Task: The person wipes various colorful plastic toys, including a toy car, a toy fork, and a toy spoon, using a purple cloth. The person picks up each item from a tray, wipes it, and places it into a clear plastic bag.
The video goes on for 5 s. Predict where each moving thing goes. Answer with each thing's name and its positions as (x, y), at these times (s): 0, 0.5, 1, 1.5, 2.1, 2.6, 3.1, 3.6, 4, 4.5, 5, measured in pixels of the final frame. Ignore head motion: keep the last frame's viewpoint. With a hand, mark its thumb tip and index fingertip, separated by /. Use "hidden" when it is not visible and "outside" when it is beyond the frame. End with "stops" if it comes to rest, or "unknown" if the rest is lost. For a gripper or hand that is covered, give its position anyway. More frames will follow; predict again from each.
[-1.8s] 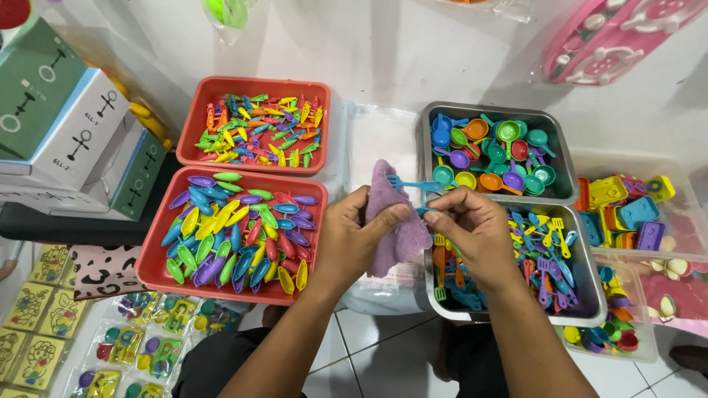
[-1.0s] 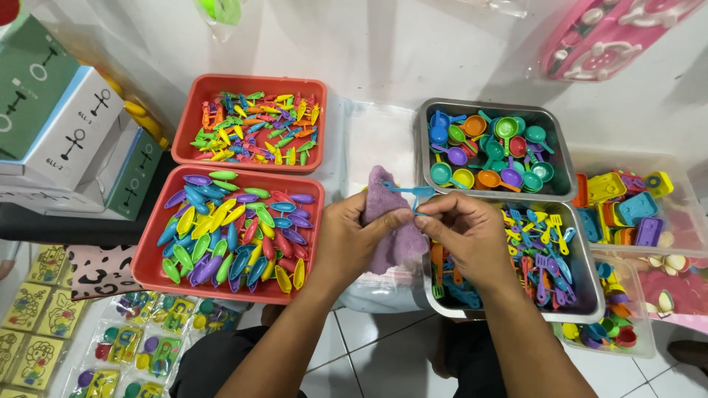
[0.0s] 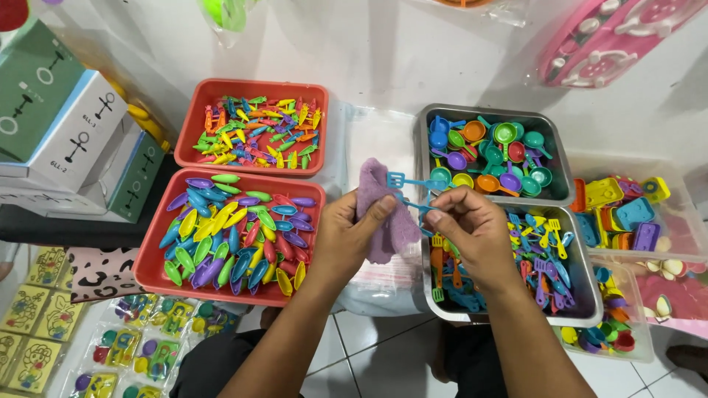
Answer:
purple cloth: (387, 214) (400, 218) (392, 216) (397, 216) (403, 223) (399, 214) (394, 219) (400, 220) (395, 219) (403, 232) (338, 194)
blue toy utensil set: (423, 201) (433, 192) (422, 196) (448, 182) (423, 188) (419, 181) (417, 182) (416, 181) (417, 182) (438, 211) (422, 217)
left hand: (395, 198)/(385, 219) (404, 199)/(405, 210) (351, 180)/(406, 191) (381, 221)/(393, 205) (389, 217)/(409, 193) (396, 197)/(401, 212) (397, 198)/(397, 217) (399, 204)/(403, 219) (400, 203)/(399, 217) (419, 230)/(401, 236) (336, 175)/(331, 169)
right hand: (429, 214)/(431, 209) (453, 200)/(452, 196) (444, 203)/(443, 200) (472, 186)/(471, 182) (435, 201)/(442, 199) (414, 218)/(429, 186) (419, 220)/(444, 176) (420, 217)/(444, 177) (414, 225)/(424, 188) (434, 211)/(441, 194) (421, 203)/(429, 181)

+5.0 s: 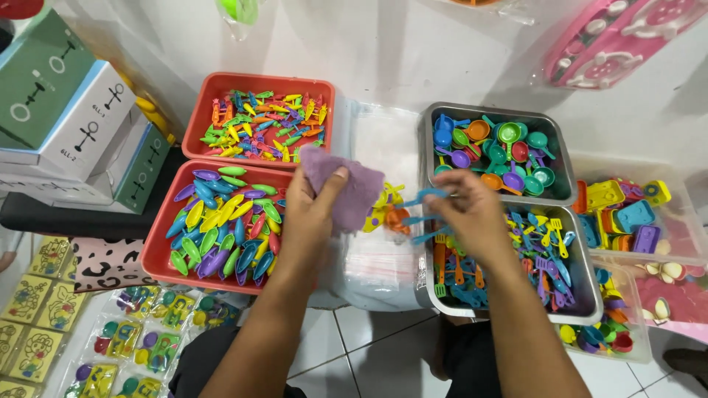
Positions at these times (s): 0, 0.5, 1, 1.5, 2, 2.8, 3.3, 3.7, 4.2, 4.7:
purple cloth: (345, 190) (364, 208) (382, 226) (404, 196) (452, 185) (438, 194) (436, 194) (436, 199) (444, 187) (402, 200)
blue toy utensil set: (427, 216) (393, 189) stops
small yellow toy piece: hidden hidden hidden hidden hidden hidden hidden hidden (407, 199) (390, 200)
left hand: (344, 172)/(338, 165) (383, 193)/(368, 193) (400, 207)/(387, 203) (396, 217)/(411, 203) (303, 172)/(305, 144) (229, 109)/(220, 103) (240, 120)/(228, 112) (237, 115)/(227, 117) (413, 208)/(403, 201) (404, 208)/(403, 204)
right hand: (426, 201)/(434, 180) (413, 193)/(419, 167) (412, 232)/(422, 188) (477, 190)/(410, 215) (470, 185)/(468, 171) (458, 192)/(451, 180) (454, 193)/(448, 183) (455, 197)/(447, 185) (441, 200)/(448, 186) (415, 215)/(407, 190)

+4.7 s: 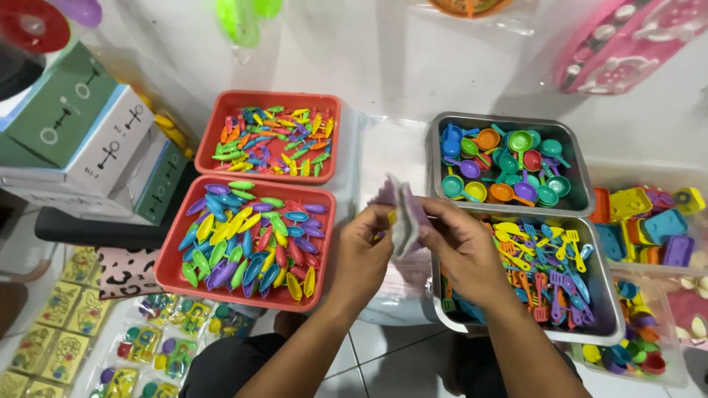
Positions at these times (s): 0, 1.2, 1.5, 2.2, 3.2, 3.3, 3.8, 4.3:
purple cloth: (403, 217) (426, 230) (420, 229) (427, 241) (441, 225) (434, 225) (417, 216) (417, 226)
small yellow toy piece: (392, 217) (413, 225) hidden hidden (420, 216) (419, 216) (408, 204) (416, 209)
left hand: (406, 224)/(404, 220) (416, 232)/(389, 216) (409, 231)/(401, 210) (410, 238)/(409, 225) (410, 230)/(404, 225) (409, 230)/(404, 223) (403, 217)/(398, 212) (414, 223)/(413, 216)
right hand: (415, 231)/(407, 206) (439, 227)/(428, 224) (431, 220)/(418, 216) (426, 225)/(417, 222) (469, 206)/(445, 188) (440, 250)/(436, 187) (430, 228)/(429, 261) (424, 218)/(415, 221)

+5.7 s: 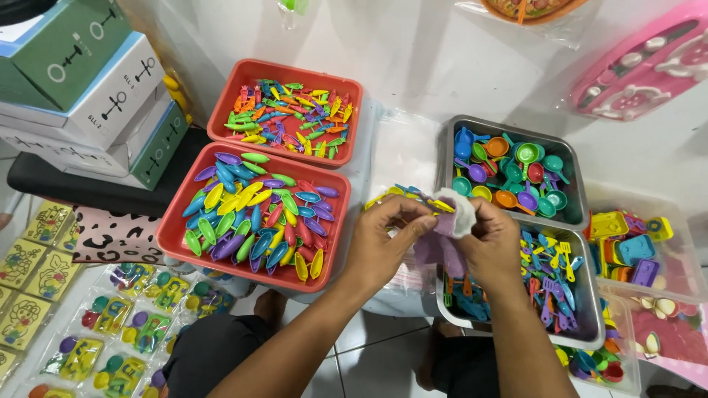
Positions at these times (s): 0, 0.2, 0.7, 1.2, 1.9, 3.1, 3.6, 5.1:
purple cloth: (445, 229) (438, 222) (496, 205) (491, 207) (473, 210) (455, 217) (443, 225) (442, 234)
small yellow toy piece: (438, 207) (426, 191) (395, 192) (402, 179) stops
left hand: (437, 222)/(430, 217) (421, 198)/(419, 199) (394, 203)/(385, 202) (349, 184)/(352, 177) (304, 217)/(290, 195) (436, 218)/(430, 206) (436, 221)/(430, 209) (429, 227)/(429, 215)
right hand: (442, 216)/(452, 224) (445, 210)/(442, 204) (510, 191)/(506, 188) (501, 197)/(504, 192) (483, 202)/(481, 192) (514, 216)/(446, 239) (436, 239)/(442, 220) (452, 213)/(445, 235)

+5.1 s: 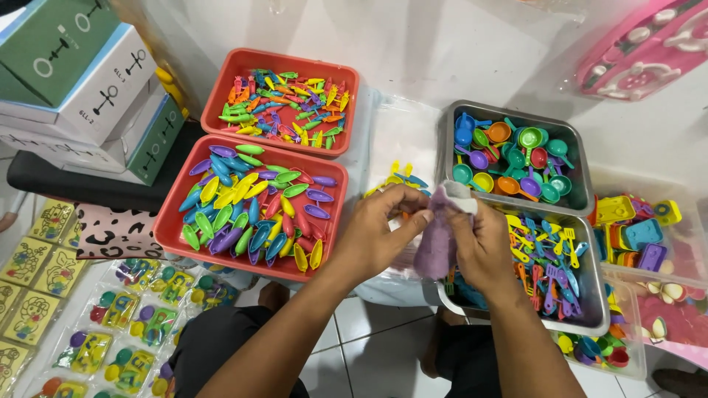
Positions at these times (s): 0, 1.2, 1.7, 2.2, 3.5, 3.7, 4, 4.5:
purple cloth: (441, 227) (457, 213) (458, 209) (460, 205) (456, 215) (460, 216) (462, 218) (463, 221)
blue boat-shaped toy pair: hidden (425, 195) (424, 213) (428, 187) (434, 187) (435, 195) (443, 197) (448, 203)
left hand: (428, 219)/(428, 207) (419, 204)/(410, 174) (414, 222)/(415, 183) (420, 205)/(413, 163) (435, 214)/(424, 168) (435, 224)/(434, 179) (429, 226)/(435, 178) (451, 232)/(444, 187)
right hand: (451, 204)/(445, 227) (472, 195)/(466, 195) (475, 194)/(467, 201) (469, 180)/(457, 200) (437, 208)/(443, 203) (439, 216)/(453, 203) (455, 214)/(457, 210) (458, 205)/(463, 227)

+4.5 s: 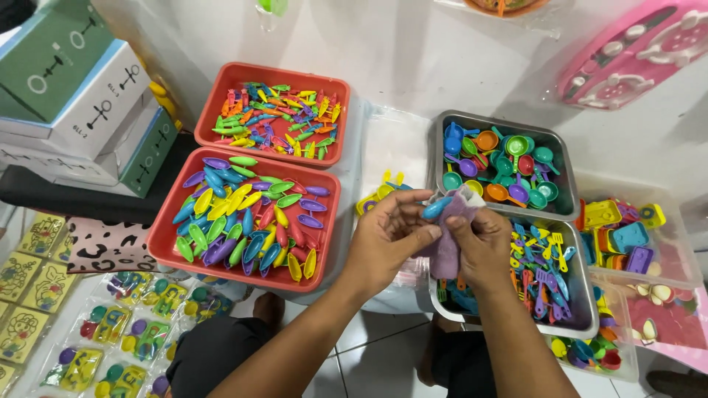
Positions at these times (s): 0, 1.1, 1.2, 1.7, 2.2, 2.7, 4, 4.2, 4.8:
purple cloth: (451, 227) (447, 228) (446, 230) (444, 226) (439, 216) (496, 201) (470, 215) (472, 149) (437, 123)
blue toy utensil set: hidden hidden hidden hidden hidden (408, 199) (408, 199) (408, 199) (396, 184)
blue boat-shaped toy pair: (436, 209) (427, 201) (430, 204) (428, 204) (422, 190) (405, 207) (394, 207) (394, 207) (388, 195)
left hand: (439, 237)/(432, 194) (435, 232)/(429, 191) (432, 236)/(429, 196) (432, 228)/(420, 186) (423, 211)/(405, 182) (406, 218)/(409, 196) (406, 245)/(408, 213) (388, 255)/(393, 223) (381, 264)/(383, 258)
right hand: (446, 211)/(451, 232) (425, 229)/(437, 215) (422, 236)/(438, 212) (438, 217)/(437, 221) (439, 227)/(435, 205) (508, 189)/(512, 200) (488, 205)/(501, 191) (496, 143)/(512, 123) (393, 239)/(390, 223)

